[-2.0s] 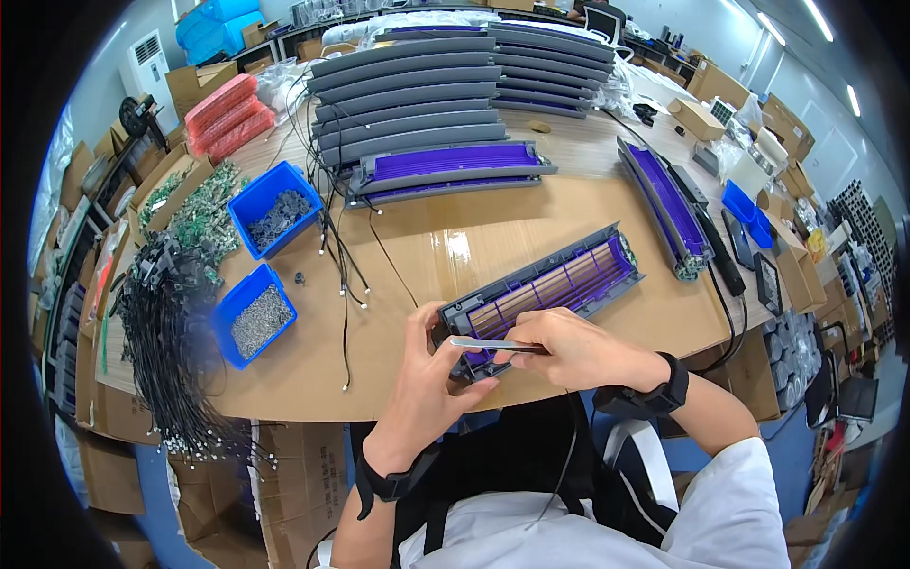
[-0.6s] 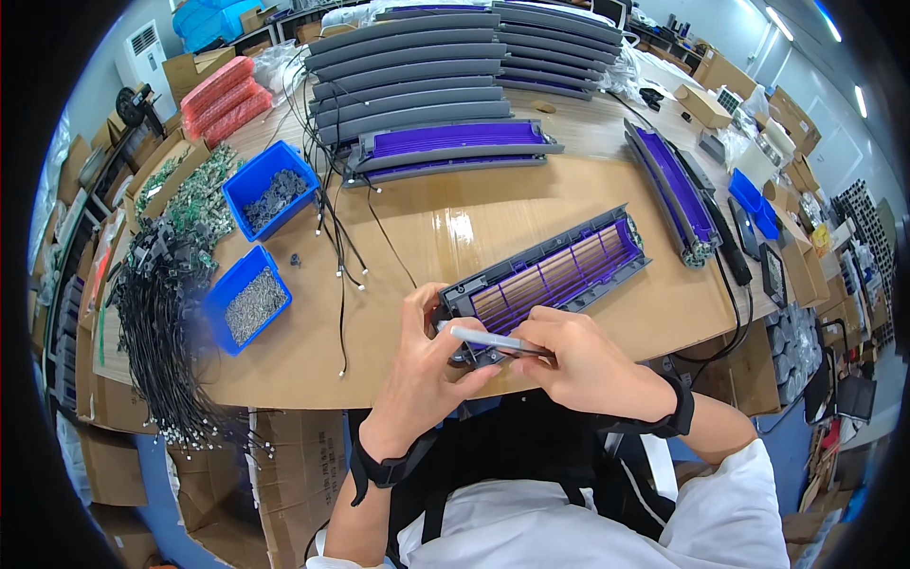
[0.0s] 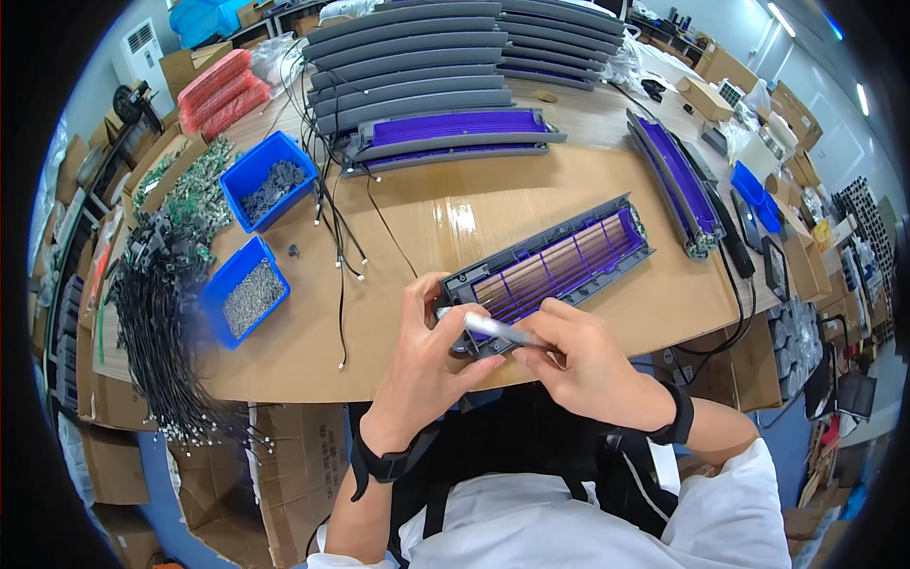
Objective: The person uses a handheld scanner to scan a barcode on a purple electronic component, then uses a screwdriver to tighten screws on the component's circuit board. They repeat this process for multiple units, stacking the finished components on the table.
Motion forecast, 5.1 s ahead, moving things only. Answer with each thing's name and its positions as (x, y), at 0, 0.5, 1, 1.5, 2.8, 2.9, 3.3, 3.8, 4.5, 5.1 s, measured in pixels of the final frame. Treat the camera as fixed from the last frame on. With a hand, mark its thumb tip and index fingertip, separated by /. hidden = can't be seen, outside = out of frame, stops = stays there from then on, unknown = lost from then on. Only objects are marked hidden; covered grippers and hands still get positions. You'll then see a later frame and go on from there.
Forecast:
gray housing with purple grille: (549, 273) (547, 270) (548, 268) (550, 269) (554, 270) (552, 270) (549, 273) (551, 274) (553, 278) (532, 296)
metal tweezers: (503, 331) (501, 348) (494, 326) (497, 334) (492, 324) (492, 352) (518, 387) (521, 377) (536, 373) (531, 357)
left hand: (494, 360)/(487, 313) (495, 360)/(483, 329) (495, 362)/(481, 332) (492, 363)/(489, 335) (491, 363)/(483, 340) (490, 364)/(482, 340) (488, 372)/(484, 346) (488, 363)/(480, 340) (485, 361)/(491, 342) (438, 362)/(447, 344)
right hand: (527, 357)/(517, 345) (531, 346)/(511, 337) (525, 339)/(518, 330) (532, 335)/(518, 333) (530, 336)/(509, 331) (533, 340)/(513, 336) (525, 352)/(538, 335) (532, 345)/(523, 337) (563, 343)/(536, 336) (557, 333)/(528, 330)

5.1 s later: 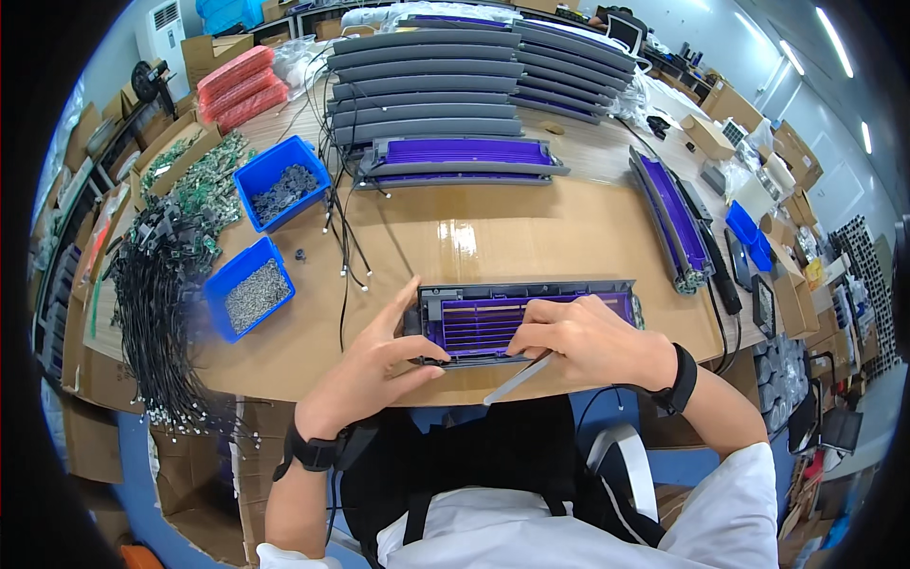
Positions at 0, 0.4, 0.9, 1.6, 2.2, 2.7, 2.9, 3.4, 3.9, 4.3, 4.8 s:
gray housing with purple grille: (526, 320) (515, 319) (514, 316) (516, 320) (515, 319) (517, 318) (516, 318) (515, 310) (506, 306) (495, 298) (492, 299)
metal tweezers: (520, 377) (488, 389) (498, 390) (525, 380) (571, 383) (569, 376) (557, 375) (587, 382) (594, 393) (595, 379) (607, 330)
left hand: (432, 375)/(442, 358) (420, 368)/(440, 345) (453, 365)/(469, 350) (451, 366)/(463, 348) (496, 369)/(524, 347) (489, 364)/(520, 343) (496, 366)/(533, 340) (525, 368)/(552, 349) (500, 360)/(532, 347) (478, 350)/(503, 336) (572, 377)/(566, 366)
right hand: (547, 357)/(520, 351) (519, 357)/(498, 351) (520, 358)/(496, 347) (552, 355)/(526, 348) (594, 361)/(567, 356) (594, 361)/(565, 355) (587, 360)/(562, 352) (613, 360)/(589, 351) (621, 364)/(595, 356) (599, 362)/(586, 353) (603, 365)/(601, 372)

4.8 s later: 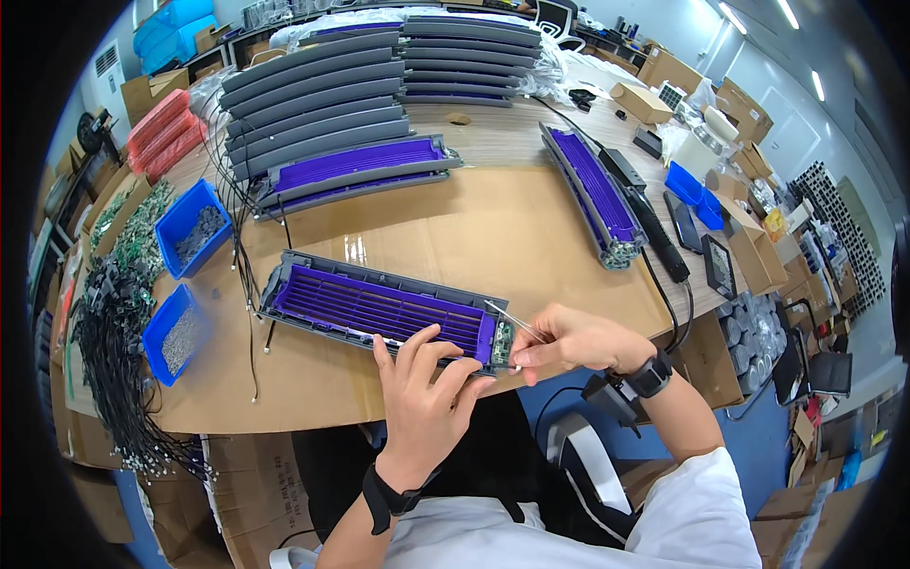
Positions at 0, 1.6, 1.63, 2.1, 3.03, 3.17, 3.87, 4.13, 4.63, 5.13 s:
gray housing with purple grille: (387, 310) (362, 313) stops
metal tweezers: (519, 324) (469, 356) (469, 357) (461, 358) hidden hidden hidden hidden hidden (514, 328)
left hand: (485, 379)/(474, 370) (453, 402)/(434, 393) (453, 402)/(434, 392) (453, 398)/(456, 382) (456, 396)/(457, 376) (456, 399)/(456, 378) (450, 392)/(453, 373) (451, 399)/(452, 379) (451, 392)/(453, 370) (452, 395)/(431, 378)
right hand: (519, 363)/(519, 370) (471, 366)/(465, 358) (471, 365)/(465, 358) (475, 361)/(466, 358) (516, 395)/(470, 355) (515, 401)/(467, 360) (507, 388)/(471, 351) (517, 402)/(472, 356) (509, 385)/(474, 343) (508, 345)/(518, 348)

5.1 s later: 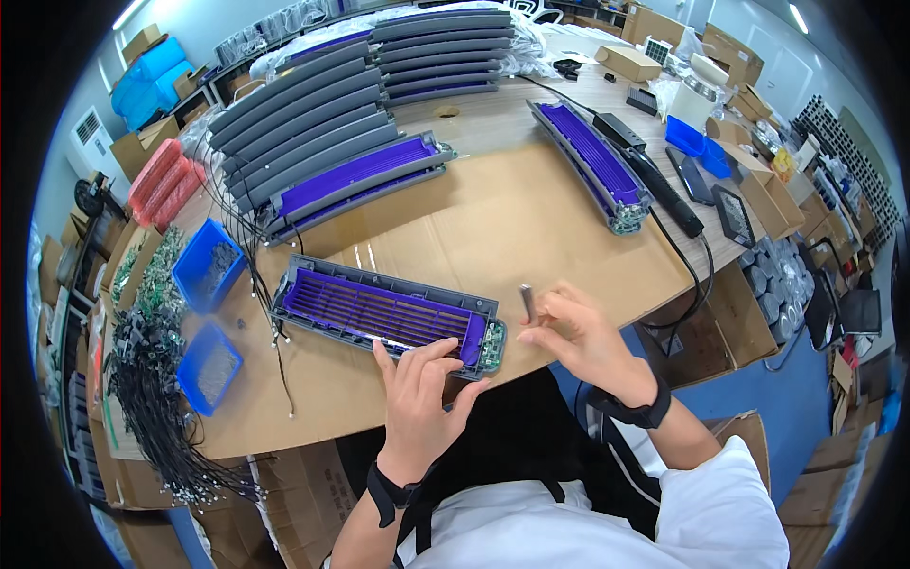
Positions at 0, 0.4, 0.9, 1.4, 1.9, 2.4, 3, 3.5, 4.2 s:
gray housing with purple grille: (387, 314) (384, 309) (390, 309) (392, 308) (387, 308) (378, 309) (382, 309) (480, 293) (582, 133)
metal tweezers: (530, 307) (532, 316) (515, 312) (488, 319) (513, 356) (513, 355) (461, 271) (552, 318) (616, 161)
left hand: (479, 382)/(456, 368) (482, 382)/(460, 366) (481, 381)/(470, 366) (480, 384)/(466, 367) (484, 381)/(468, 362) (488, 379)/(470, 362) (487, 383)/(456, 350) (425, 389)/(395, 366) (434, 362)/(426, 355)
right hand: (526, 325)/(537, 327) (487, 346)/(488, 340) (479, 349)/(488, 341) (468, 351)/(476, 346) (523, 350)/(510, 344) (522, 350)/(506, 350) (464, 306)/(478, 285) (566, 319)/(572, 292) (608, 178)/(626, 164)

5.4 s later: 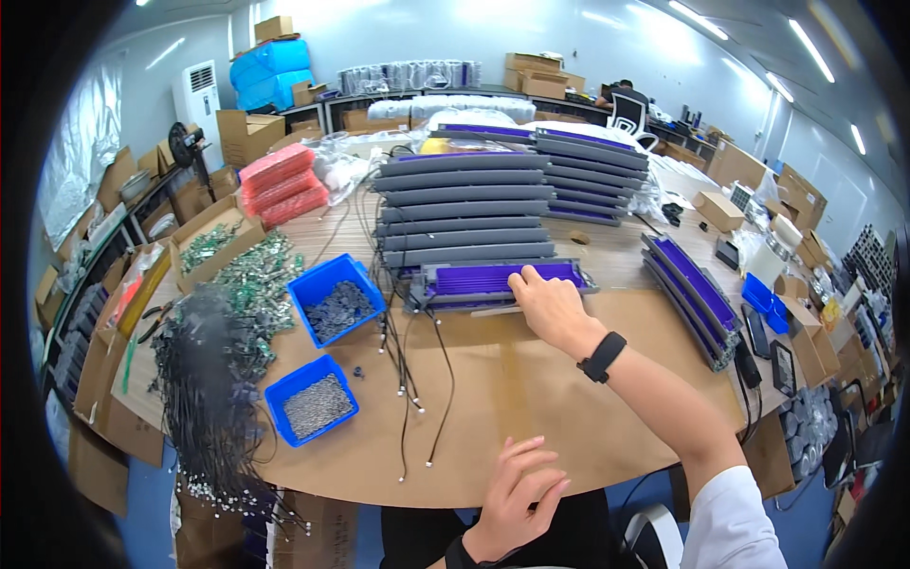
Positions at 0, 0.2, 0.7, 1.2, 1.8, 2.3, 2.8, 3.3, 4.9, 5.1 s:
gray housing with purple grille: (505, 280) (513, 278) (594, 420) (598, 424) (595, 425) (598, 425) (598, 426) (596, 431) (564, 436) (563, 434)
metal tweezers: hidden hidden (644, 462) (535, 476) (550, 465) (544, 470) (551, 510) (580, 500) (578, 487) (580, 476)
left hand: (561, 480)/(557, 478) (505, 486)/(500, 484) (442, 489)/(429, 472) (549, 519)/(545, 508) (544, 496)/(539, 457) (537, 497)/(542, 470) (535, 502)/(538, 484) (531, 498)/(547, 481) (512, 476)/(533, 462) (516, 474)/(538, 463)
right hand: (531, 302)/(521, 288) (538, 297)/(529, 284) (645, 428)/(637, 421) (559, 475)/(558, 464) (559, 478)/(561, 470) (558, 481)/(567, 472) (577, 483)/(569, 478) (603, 474)/(584, 470) (601, 466)/(577, 460) (605, 460)/(583, 454)

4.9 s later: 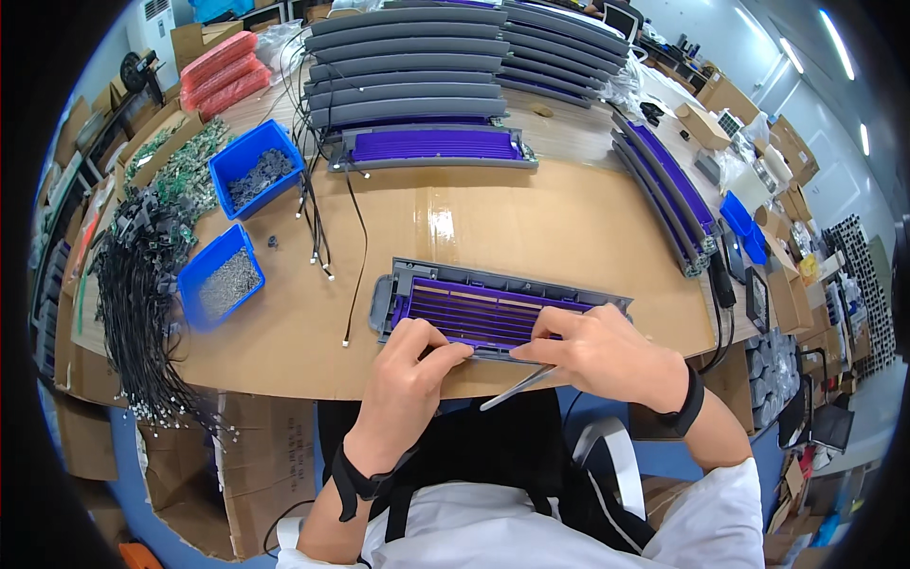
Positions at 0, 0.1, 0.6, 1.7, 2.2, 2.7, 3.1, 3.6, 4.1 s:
gray housing with purple grille: (500, 316) (499, 314) (486, 306) (469, 276) (467, 279) (451, 272) stops
metal tweezers: (519, 385) (522, 373) (524, 378) (510, 357) (555, 368) (586, 329) (563, 312) (557, 309) (549, 324)
left hand: (441, 365)/(464, 349) (444, 363)/(470, 349) (420, 346)/(439, 333) (482, 346)/(504, 330) (484, 353)/(521, 337) (449, 336)/(479, 325) (517, 375)/(516, 351) stops
right hand: (549, 362)/(519, 351) (554, 355)/(528, 344) (560, 365)/(528, 351) (550, 350)/(522, 334) (582, 363)/(554, 350) (574, 351)/(563, 339) (551, 354)/(550, 353) (541, 365)/(539, 361) (534, 355)/(540, 355)

